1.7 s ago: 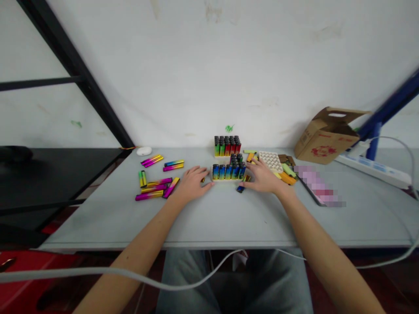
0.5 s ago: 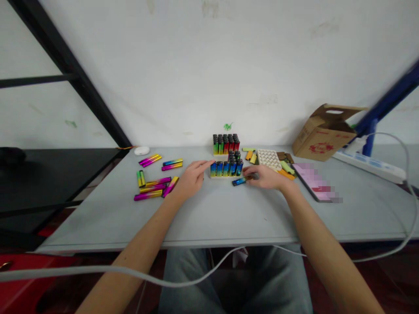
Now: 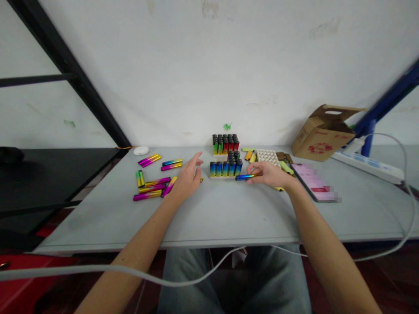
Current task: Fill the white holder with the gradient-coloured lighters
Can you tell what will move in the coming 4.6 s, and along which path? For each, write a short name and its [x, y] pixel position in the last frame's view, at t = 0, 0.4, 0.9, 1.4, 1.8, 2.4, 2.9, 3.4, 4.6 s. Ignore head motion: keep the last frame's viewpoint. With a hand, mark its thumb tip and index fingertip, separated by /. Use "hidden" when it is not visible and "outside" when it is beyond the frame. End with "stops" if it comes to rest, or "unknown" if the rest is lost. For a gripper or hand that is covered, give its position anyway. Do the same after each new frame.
blue-gold gradient lighter: [245, 177] [249, 162] [245, 161] [242, 166] [241, 168] [252, 162] [257, 162] [252, 164] [252, 164]
left hand: [199, 168]/[202, 153] [200, 169]/[200, 155] [201, 170]/[201, 158] [202, 172]/[204, 163] [210, 181]/[211, 168] [212, 178]/[214, 174] [211, 178]/[212, 174] [208, 178]/[209, 175] [207, 178]/[208, 169]
right hand: [248, 183]/[248, 177] [248, 162]/[240, 162] [249, 154]/[236, 154] [244, 160]/[233, 162] [242, 163]/[237, 165] [255, 149]/[248, 160] [257, 151]/[257, 164] [250, 157]/[251, 167] [250, 157]/[250, 167]

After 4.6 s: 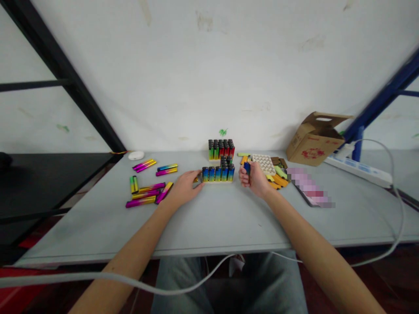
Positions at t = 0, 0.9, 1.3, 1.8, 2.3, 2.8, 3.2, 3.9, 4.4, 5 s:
blue-gold gradient lighter: [247, 169] [240, 167] [242, 164] [236, 163] [232, 165] hidden hidden hidden hidden hidden
green-gold gradient lighter: [196, 181] [196, 181] [196, 181] [194, 181] [191, 181] [189, 181] [193, 180] [191, 176] [197, 175] [235, 163]
left hand: [203, 183]/[204, 174] [202, 184]/[203, 176] [202, 183]/[203, 177] [203, 183]/[203, 178] [202, 183]/[203, 178] [193, 183]/[193, 171] [195, 183]/[196, 181] [194, 178]/[195, 173] [208, 179]/[202, 174] [201, 173]/[195, 162]
right hand: [246, 162]/[246, 172] [240, 164]/[240, 161] [240, 163]/[244, 160] [235, 166]/[238, 156] [240, 169]/[229, 160] [244, 173]/[236, 164] [225, 184]/[241, 156] [228, 184]/[232, 161] [233, 174]/[231, 164] [232, 170]/[230, 168]

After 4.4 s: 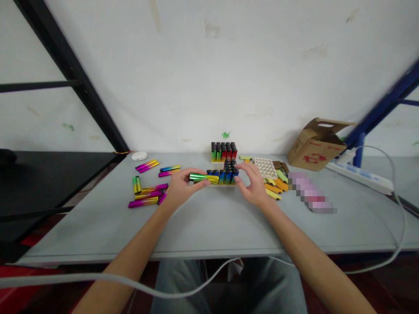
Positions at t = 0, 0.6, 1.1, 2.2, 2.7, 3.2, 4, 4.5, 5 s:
green-gold gradient lighter: [204, 178] [239, 167] [247, 166] [243, 171] [247, 170] [249, 170] [249, 171] [248, 170] [253, 168]
left hand: [211, 181]/[205, 177] [204, 175]/[198, 164] [207, 186]/[206, 175] [206, 187]/[208, 179] [208, 190]/[209, 180] [213, 194]/[209, 187] [207, 194]/[207, 196] [218, 191]/[217, 196] [211, 181]/[215, 178]
right hand: [236, 177]/[234, 167] [236, 173]/[233, 171] [248, 160]/[240, 166] [243, 170]/[240, 166] [254, 159]/[244, 168] [254, 158]/[247, 170] [253, 158]/[246, 169] [252, 159]/[246, 169] [257, 157]/[250, 166]

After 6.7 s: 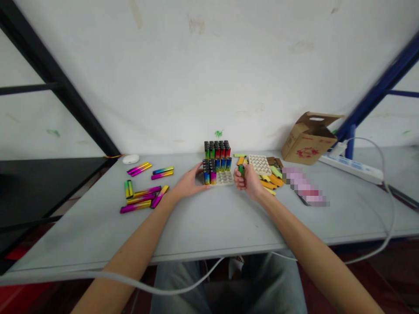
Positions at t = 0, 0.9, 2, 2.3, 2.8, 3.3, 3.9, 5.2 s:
green-gold gradient lighter: [242, 171] [238, 174] [236, 170] [226, 170] [218, 170] [218, 168] stops
left hand: [210, 188]/[205, 161] [206, 188]/[201, 164] [206, 182]/[206, 162] [207, 182]/[207, 161] [207, 182]/[203, 159] [207, 182]/[202, 159] [208, 187]/[203, 170] [199, 187]/[186, 168]
right hand: [240, 164]/[241, 174] [236, 168]/[236, 176] [233, 167]/[232, 168] [228, 170]/[227, 164] [218, 172]/[218, 167] [219, 168]/[218, 160] [222, 168]/[218, 162] [225, 184]/[229, 170]

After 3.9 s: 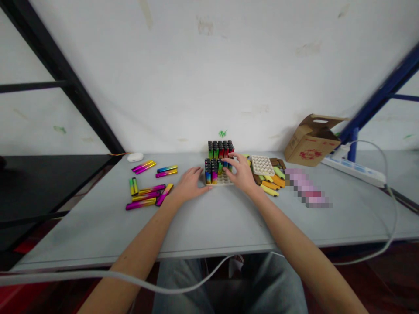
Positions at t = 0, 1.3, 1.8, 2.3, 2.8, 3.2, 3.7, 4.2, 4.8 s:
purple-gold gradient lighter: [166, 174] [166, 174] [183, 174] [185, 174] [200, 166] [226, 169] [247, 164] [243, 169] [242, 171]
left hand: [211, 186]/[206, 170] [202, 186]/[188, 167] [179, 176]/[185, 167] [181, 177]/[184, 170] [200, 168]/[194, 153] [214, 179]/[206, 152] [211, 185]/[200, 167] [211, 188]/[203, 172] [211, 188]/[204, 175]
right hand: [225, 168]/[221, 161] [227, 183]/[232, 170] [228, 184]/[232, 170] [228, 184]/[232, 170] [227, 174]/[226, 159] [222, 173]/[222, 170] [241, 167]/[237, 160] [246, 156]/[241, 168] [242, 163]/[242, 174]

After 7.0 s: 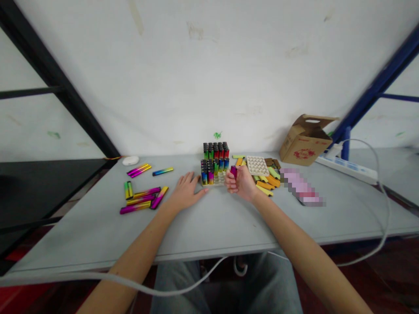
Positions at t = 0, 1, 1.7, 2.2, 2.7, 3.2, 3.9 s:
purple-gold gradient lighter: [234, 174] [234, 171] [226, 175] [219, 176] stops
purple-gold gradient lighter: [159, 197] [159, 197] [159, 197] [159, 197] [159, 197] [159, 197] [174, 184]
right hand: [233, 166]/[234, 176] [231, 167]/[224, 167] [222, 177]/[220, 173] [216, 179]/[214, 176] [217, 182]/[218, 183] [219, 177]/[218, 180] [224, 172]/[222, 183]

